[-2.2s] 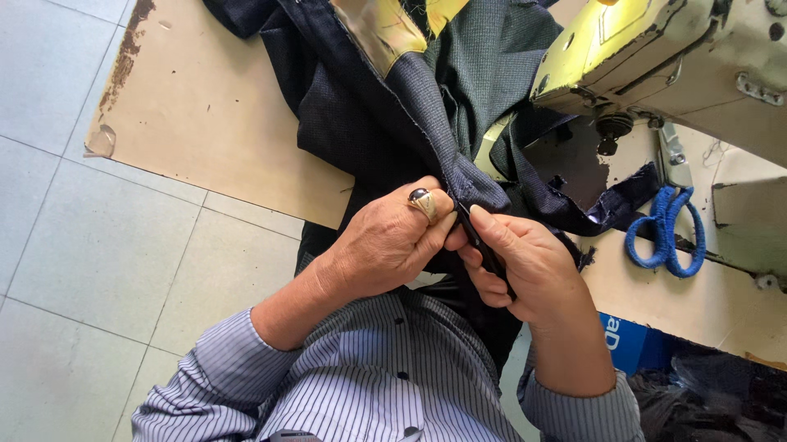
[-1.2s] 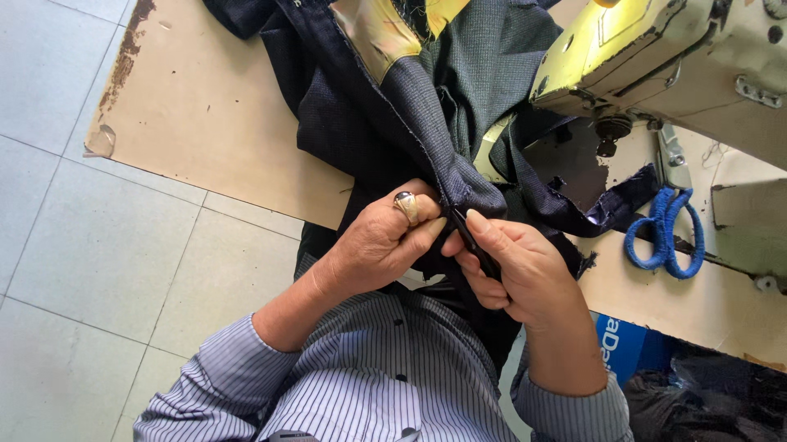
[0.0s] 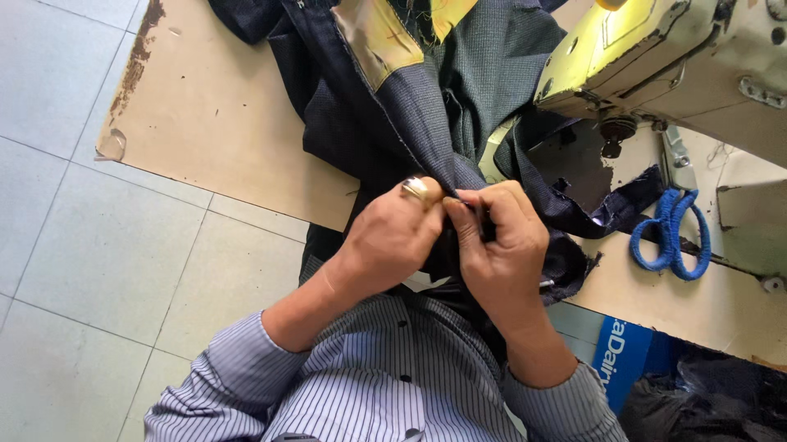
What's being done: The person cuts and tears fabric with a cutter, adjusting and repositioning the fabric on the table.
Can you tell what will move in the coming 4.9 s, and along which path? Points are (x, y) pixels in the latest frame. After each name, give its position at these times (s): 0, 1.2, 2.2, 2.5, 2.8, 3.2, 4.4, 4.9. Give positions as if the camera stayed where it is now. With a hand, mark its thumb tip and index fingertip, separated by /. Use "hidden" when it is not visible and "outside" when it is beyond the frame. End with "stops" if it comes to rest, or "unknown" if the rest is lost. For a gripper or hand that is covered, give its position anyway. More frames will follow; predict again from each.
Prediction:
small black thread snips: (487, 227) (512, 226) (498, 284) (472, 246) (475, 250) (473, 249) (505, 233) (491, 241)
left hand: (442, 206)/(438, 220) (429, 205)/(439, 198) (437, 201)/(440, 195) (436, 202)/(441, 203) (437, 207)/(443, 212) (437, 215)/(445, 216) (428, 196)/(426, 196) (442, 208)/(445, 203)
right hand: (457, 190)/(464, 197) (476, 208)/(480, 202) (501, 242)/(466, 236) (474, 221)/(444, 235) (470, 212)/(449, 233) (465, 207)/(452, 230) (468, 210)/(471, 208) (530, 238)/(497, 214)

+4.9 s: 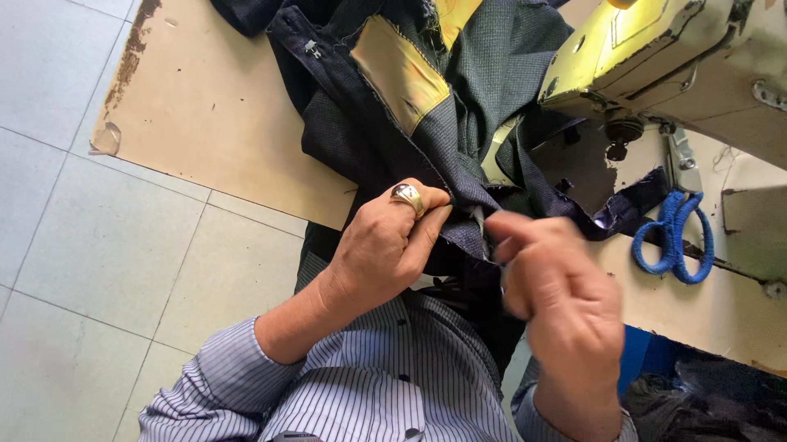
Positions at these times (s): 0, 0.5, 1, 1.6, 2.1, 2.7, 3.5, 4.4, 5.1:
small black thread snips: (493, 244) (479, 252) (480, 252) (475, 245) (476, 244) (509, 221) (505, 230) (482, 250) (477, 251)
left hand: (445, 210)/(447, 204) (442, 211)/(450, 218) (439, 214)/(449, 220) (442, 217)/(459, 221) (437, 214)/(456, 211) (432, 213)/(441, 218) (448, 207)/(437, 212) (439, 210)/(443, 212) (442, 215)/(453, 224)
right hand: (534, 243)/(500, 217) (481, 222)/(458, 248) (481, 221)/(459, 245) (476, 211)/(462, 239) (474, 210)/(458, 237) (462, 224)/(489, 185) (467, 216)/(475, 209) (481, 225)/(448, 238) (470, 217)/(452, 237)

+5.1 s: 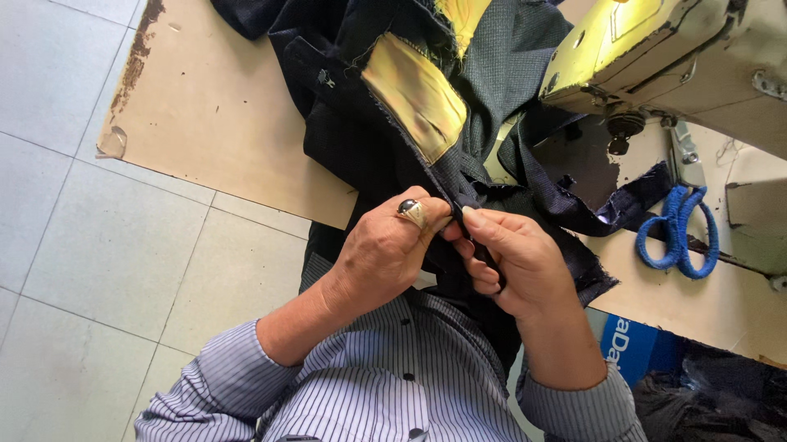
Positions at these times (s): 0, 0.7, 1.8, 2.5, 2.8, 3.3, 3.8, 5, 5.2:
small black thread snips: (480, 248) (480, 249) (498, 233) (482, 244) (476, 249) stops
left hand: (443, 212)/(455, 220) (441, 214)/(453, 222) (450, 200)/(424, 203) (449, 204)/(433, 219) (437, 216)/(433, 215) (439, 218)/(438, 222) (438, 220)/(431, 237) (442, 219)/(443, 231) (441, 223)/(444, 232)
right hand: (472, 214)/(454, 234) (467, 213)/(453, 236) (453, 216)/(463, 216) (472, 250)/(441, 242) (476, 218)/(445, 238) (472, 218)/(451, 238) (462, 217)/(458, 243) (470, 223)/(458, 245) (471, 220)/(457, 242)

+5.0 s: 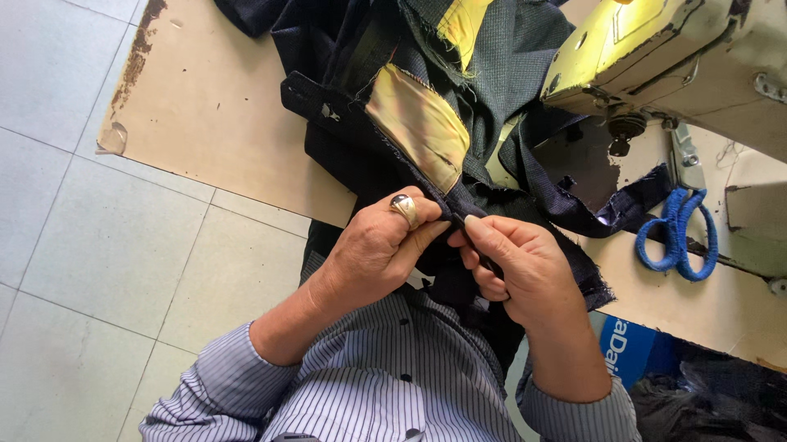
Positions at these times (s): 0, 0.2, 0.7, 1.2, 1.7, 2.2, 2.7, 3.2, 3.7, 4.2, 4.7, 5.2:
small black thread snips: (481, 250) (480, 250) (480, 250) (492, 210) (516, 201) (496, 224) (507, 257) (486, 243) (485, 241) (496, 181) (508, 193) (495, 208)
left hand: (442, 217)/(443, 229) (442, 221)/(445, 231) (440, 217)/(437, 232) (441, 211)/(427, 225) (440, 213)/(437, 217) (442, 200)/(436, 213) (443, 205)/(446, 206) (446, 210)/(443, 217) (443, 208)/(452, 220) (459, 209)/(445, 228) (455, 189)/(432, 198) (439, 187)/(437, 193)
right hand: (470, 222)/(458, 244) (471, 218)/(457, 241) (464, 216)/(458, 239) (447, 212)/(456, 200) (466, 194)/(479, 195) (461, 202)/(469, 197) (513, 222)/(473, 231) (482, 210)/(456, 236) (481, 205)/(469, 228) (461, 165)/(466, 175) (476, 177)/(468, 187) (515, 183)/(508, 161)

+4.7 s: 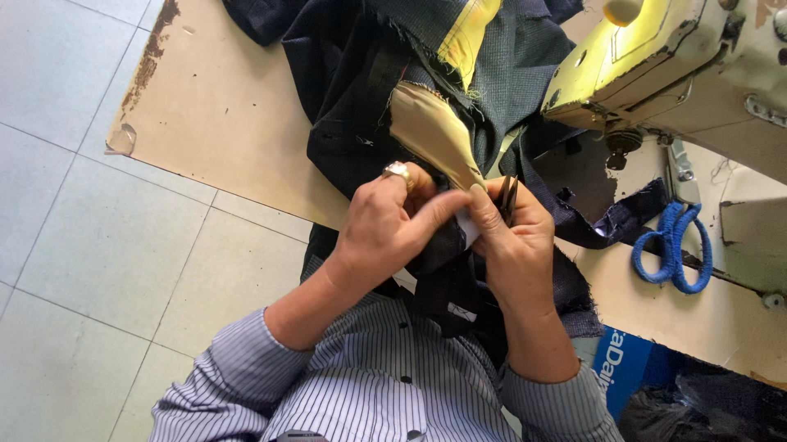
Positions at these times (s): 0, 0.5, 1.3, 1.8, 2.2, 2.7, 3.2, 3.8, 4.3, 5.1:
small black thread snips: (508, 203) (495, 217) (473, 242) (481, 250) (478, 249) (497, 198) (520, 199) (510, 224) (504, 219) (495, 267)
left hand: (457, 197)/(433, 206) (441, 195)/(439, 201) (440, 209)/(438, 201) (446, 214)/(452, 223) (446, 215)/(456, 222) (451, 207)/(437, 228) (454, 213)/(431, 237) (436, 195)/(430, 207) (447, 202)/(438, 227) (457, 223)/(449, 230)
right hand: (477, 187)/(469, 196) (515, 193)/(508, 171) (475, 216)/(454, 243) (472, 215)/(458, 233) (470, 218)/(457, 226) (447, 199)/(459, 211) (476, 181)/(477, 204) (473, 207)/(477, 229) (455, 209)/(462, 196) (495, 239)/(460, 254)

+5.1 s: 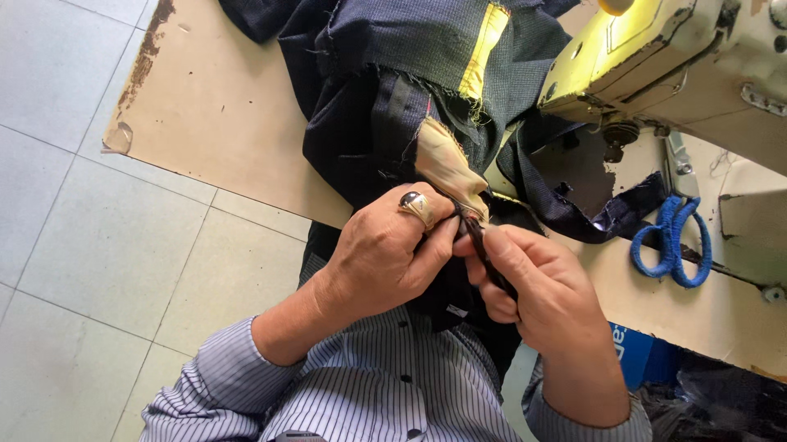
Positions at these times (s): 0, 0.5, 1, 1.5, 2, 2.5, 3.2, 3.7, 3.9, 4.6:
dark navy trousers with yellow lining: (423, 153) (425, 155) (425, 152) (427, 152) (426, 150) (426, 152) (420, 143) (418, 138) (420, 136) (420, 143)
small black thread snips: (492, 262) (492, 256) (490, 253) (490, 250) (501, 220) (512, 191) (538, 182) (528, 198) (528, 190) (518, 203)
left hand: (453, 218)/(445, 224) (460, 225)/(445, 237) (455, 230)/(452, 237) (455, 228)/(457, 232) (447, 215)/(439, 223) (460, 223)/(439, 245) (415, 161)/(394, 144) (452, 112)/(428, 112) (439, 128)/(405, 96) (459, 203)/(443, 211)
right hand: (492, 233)/(457, 250) (490, 228)/(474, 257) (484, 221)/(470, 246) (485, 220)/(470, 250) (490, 222)/(491, 198) (474, 181)/(472, 197) (507, 176)/(497, 186) (495, 190)/(493, 198) (484, 184)/(483, 191) (482, 195)/(475, 204)

